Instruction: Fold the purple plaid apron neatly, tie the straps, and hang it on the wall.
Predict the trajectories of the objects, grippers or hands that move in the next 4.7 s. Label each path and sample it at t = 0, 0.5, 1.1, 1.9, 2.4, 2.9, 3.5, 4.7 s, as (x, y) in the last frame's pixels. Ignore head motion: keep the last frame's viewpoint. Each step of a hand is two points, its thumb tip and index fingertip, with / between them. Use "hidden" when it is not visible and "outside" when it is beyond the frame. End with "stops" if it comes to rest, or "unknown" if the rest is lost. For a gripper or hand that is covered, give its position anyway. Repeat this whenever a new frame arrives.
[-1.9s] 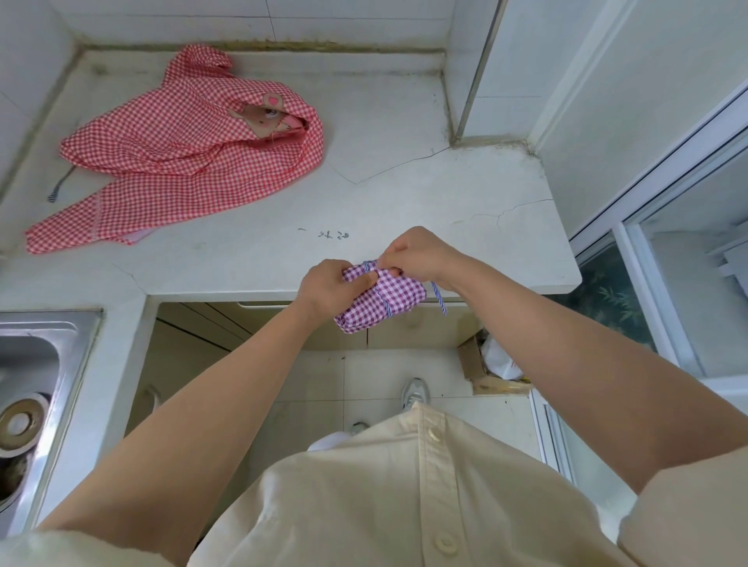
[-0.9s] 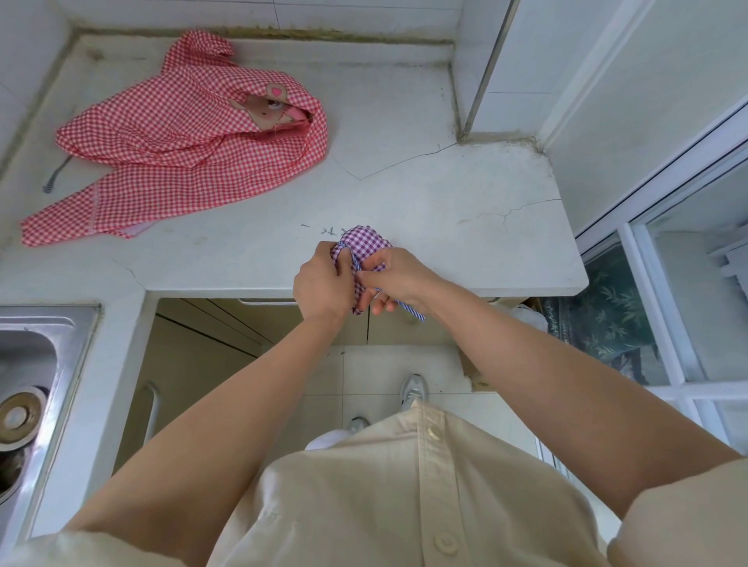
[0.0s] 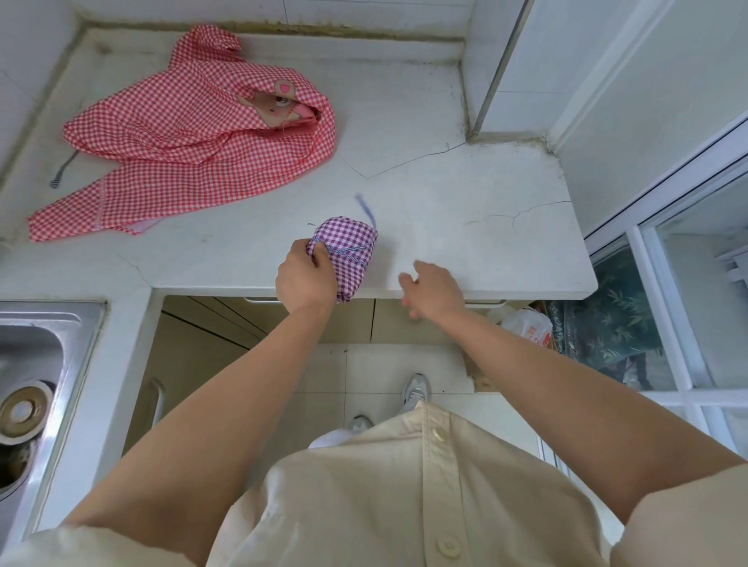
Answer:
purple plaid apron: (345, 254) (359, 264) (383, 260) (409, 233) (412, 229) (414, 236) (416, 239) (433, 243)
left hand: (314, 241)/(309, 244) (338, 246)/(330, 246) (356, 248)/(363, 244) (387, 225)/(400, 217) (394, 217)/(404, 214) (391, 220)/(403, 217) (393, 230)/(395, 226) (429, 214)/(427, 221)
right hand: (405, 272)/(413, 267) (375, 266)/(378, 263) (375, 260)/(381, 276) (410, 240)/(413, 225) (420, 246)/(414, 211) (437, 241)/(415, 228) (420, 223)/(425, 233) (445, 213)/(469, 208)

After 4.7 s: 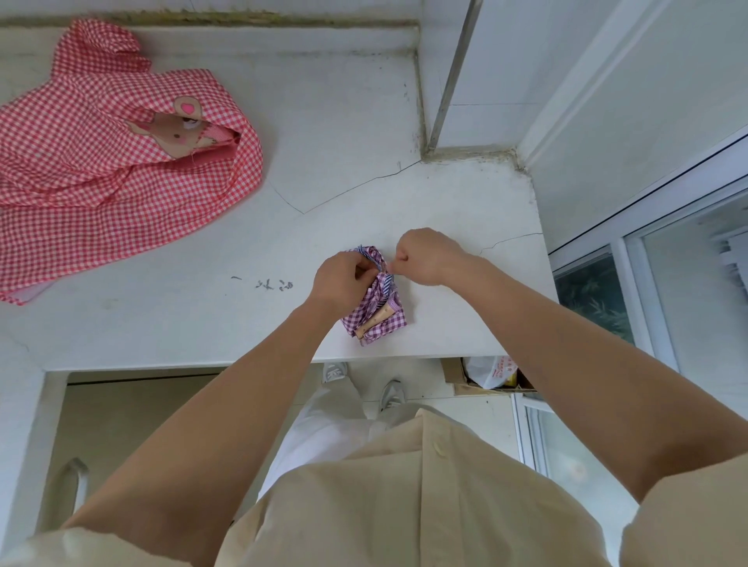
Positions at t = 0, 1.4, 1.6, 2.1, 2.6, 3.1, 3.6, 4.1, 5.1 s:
purple plaid apron: (376, 302) (376, 305) (376, 306) (374, 308) (369, 309) (369, 308) (372, 301) (365, 301) (362, 311)
left hand: (371, 265)/(371, 269) (371, 276)/(370, 281) (368, 279)/(364, 286) (376, 275)/(377, 277) (374, 277)/(375, 276) (368, 281)/(372, 280) (360, 278)/(360, 279) (375, 273)/(372, 282) (376, 284)/(369, 285)
right hand: (391, 263)/(415, 264) (378, 277)/(381, 277) (378, 284)/(379, 283) (380, 289)/(383, 280) (384, 285)/(382, 280) (398, 247)/(400, 250) (394, 276)/(401, 281) (388, 282)/(392, 288) (379, 291)/(379, 284)

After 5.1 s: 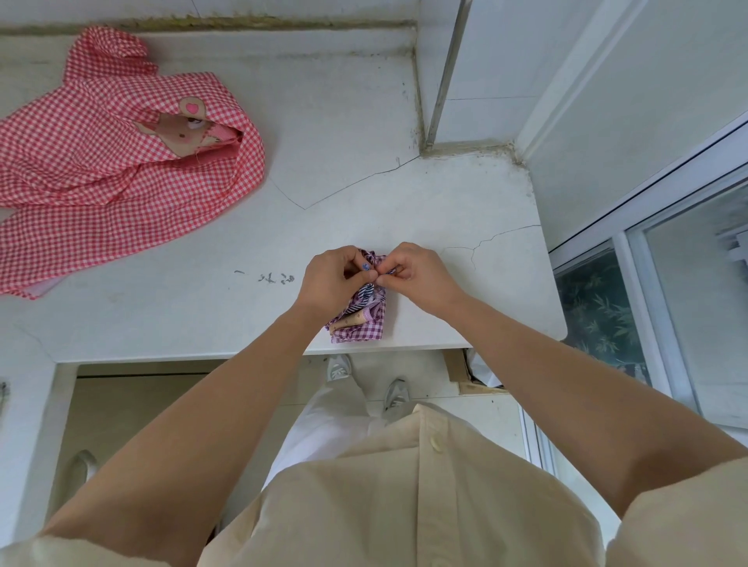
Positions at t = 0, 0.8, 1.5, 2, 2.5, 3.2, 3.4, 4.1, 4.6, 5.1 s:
purple plaid apron: (361, 302) (369, 303) (368, 303) (368, 303) (367, 299) (366, 296) (377, 303) (397, 327) (526, 257) outside
left hand: (375, 275)/(368, 276) (366, 280)/(369, 276) (365, 279)/(367, 276) (370, 278)/(365, 279) (363, 280)/(357, 283) (374, 243)/(365, 276) (387, 263)/(372, 279) (400, 238)/(379, 266) (517, 279)/(509, 258) outside/(732, 157)
right hand: (378, 282)/(378, 275) (377, 276)/(378, 272) (379, 274)/(382, 287) (378, 275)/(378, 283) (387, 274)/(390, 268) (373, 310)/(382, 276) (381, 317)/(386, 283) (394, 289)/(391, 302) (562, 218)/(518, 233) outside

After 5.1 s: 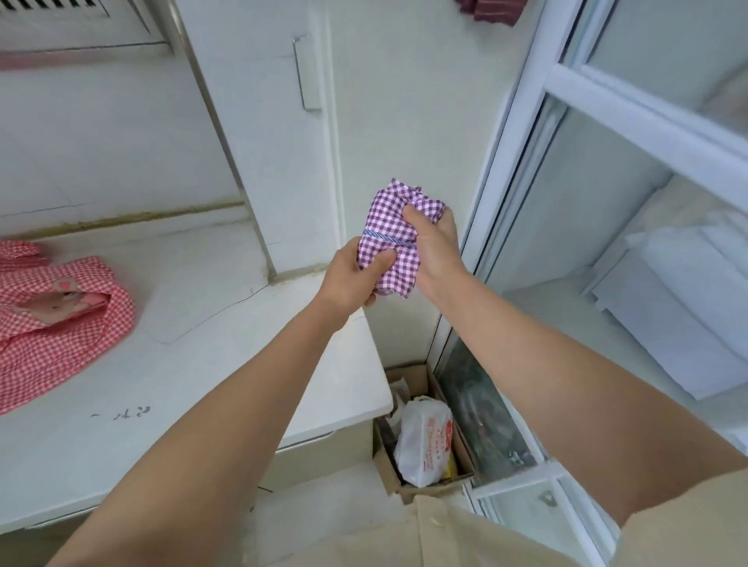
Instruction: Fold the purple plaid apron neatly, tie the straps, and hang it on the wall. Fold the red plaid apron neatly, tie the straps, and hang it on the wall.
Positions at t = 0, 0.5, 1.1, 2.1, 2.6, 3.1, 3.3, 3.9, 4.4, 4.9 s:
purple plaid apron: (396, 237) (441, 38) outside hidden outside outside outside outside hidden hidden
red plaid apron: (49, 318) (49, 318) (49, 318) (49, 318) (49, 318) (49, 318) (49, 318) (49, 318) (49, 318) outside
left hand: (393, 250)/(386, 252) (434, 62)/(404, 59) outside unknown
right hand: (401, 212)/(410, 209) (458, 26)/(444, 29) outside outside outside outside outside (175, 124)/(170, 139) (69, 352)/(77, 332) (89, 331)/(89, 334)

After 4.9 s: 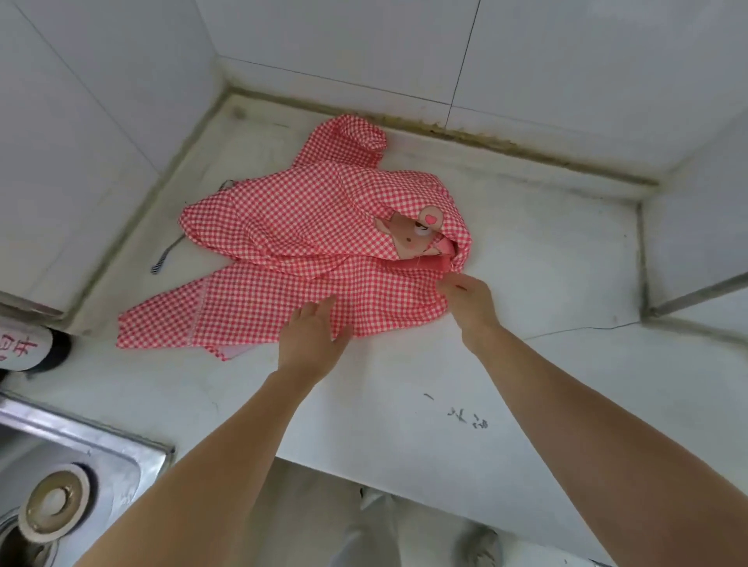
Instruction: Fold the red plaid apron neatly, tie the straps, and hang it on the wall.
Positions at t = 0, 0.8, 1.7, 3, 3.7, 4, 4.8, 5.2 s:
red plaid apron: (318, 257) (450, 400) outside outside outside outside outside outside
left hand: (349, 322)/(329, 292) (473, 424)/(484, 435) outside outside outside outside outside outside
right hand: (440, 289)/(435, 291) (529, 444)/(550, 393) outside outside outside outside outside outside

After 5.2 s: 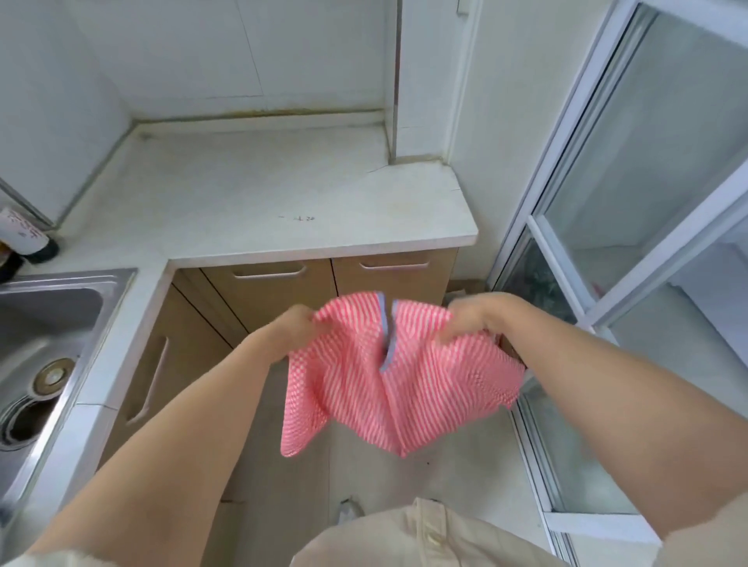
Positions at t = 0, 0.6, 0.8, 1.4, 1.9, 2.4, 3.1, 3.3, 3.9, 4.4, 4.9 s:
red plaid apron: (395, 374) (394, 396) (381, 367) (392, 375) (380, 374) (398, 362) (412, 356) (400, 353) (367, 357) (372, 349) (354, 334)
left hand: (337, 320)/(322, 337) (337, 341)/(342, 348) (312, 300)/(325, 311) (322, 317)/(328, 321) (371, 308)/(364, 310) (363, 294)/(359, 302) (374, 322)/(341, 265) (353, 319)/(344, 306) (312, 302)/(301, 280) (247, 328)/(234, 327) (350, 290)/(342, 270)
right hand: (437, 345)/(449, 338) (443, 365)/(449, 367) (427, 308)/(424, 312) (408, 327)/(387, 345) (372, 312)/(364, 269) (402, 300)/(399, 310) (392, 297)/(394, 308) (389, 293)/(390, 301) (364, 313)/(364, 317) (382, 302)/(384, 309) (347, 280)/(347, 284)

